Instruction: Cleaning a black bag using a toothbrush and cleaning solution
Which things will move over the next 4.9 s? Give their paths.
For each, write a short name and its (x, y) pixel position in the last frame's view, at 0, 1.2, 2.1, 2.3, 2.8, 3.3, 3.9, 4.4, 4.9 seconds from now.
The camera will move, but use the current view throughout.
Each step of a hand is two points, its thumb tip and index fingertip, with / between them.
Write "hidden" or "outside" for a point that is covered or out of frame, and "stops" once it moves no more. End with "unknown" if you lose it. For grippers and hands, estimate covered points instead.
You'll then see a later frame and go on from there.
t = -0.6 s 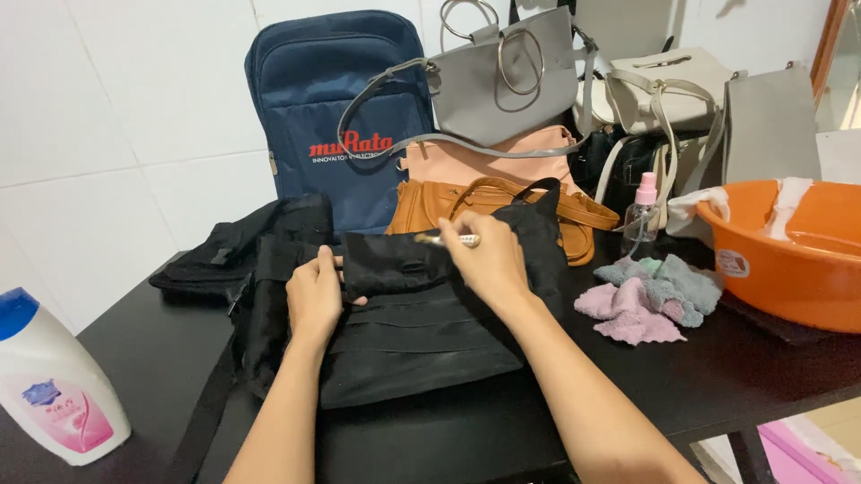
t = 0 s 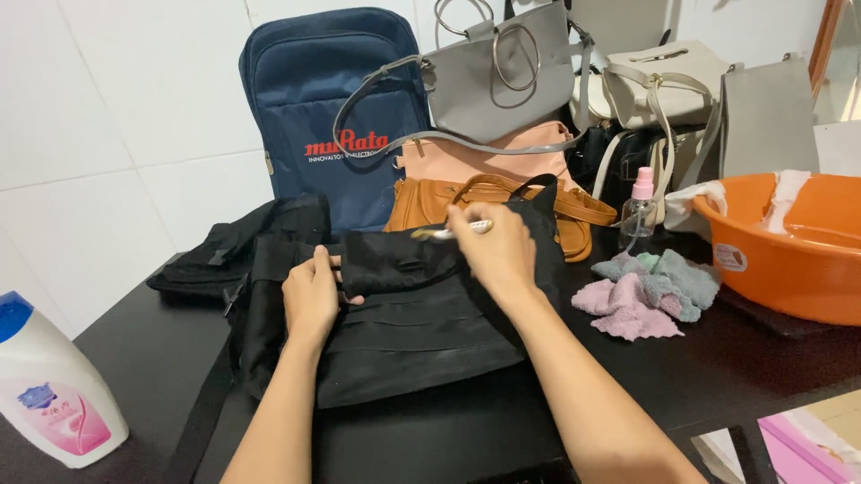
white toothbrush: (453, 231) (443, 240) (454, 234) (427, 249) (460, 229) (435, 244) (473, 222) (420, 255) (473, 225)
right hand: (446, 214)/(451, 236) (437, 223)/(443, 246) (448, 218)/(456, 242) (425, 233)/(431, 253) (457, 208)/(462, 236) (431, 227)/(441, 251) (470, 202)/(475, 231) (418, 237)/(424, 260) (473, 204)/(478, 235)

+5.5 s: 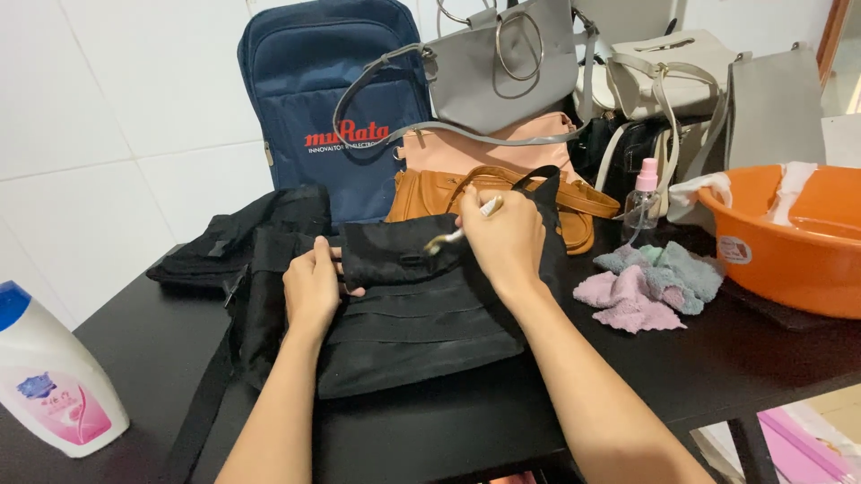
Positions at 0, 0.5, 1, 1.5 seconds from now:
white toothbrush: (464, 227) (466, 230) (676, 157) (833, 202)
right hand: (469, 197)/(460, 231) (459, 205)/(478, 245) (673, 117)/(657, 146) (805, 195)/(827, 240)

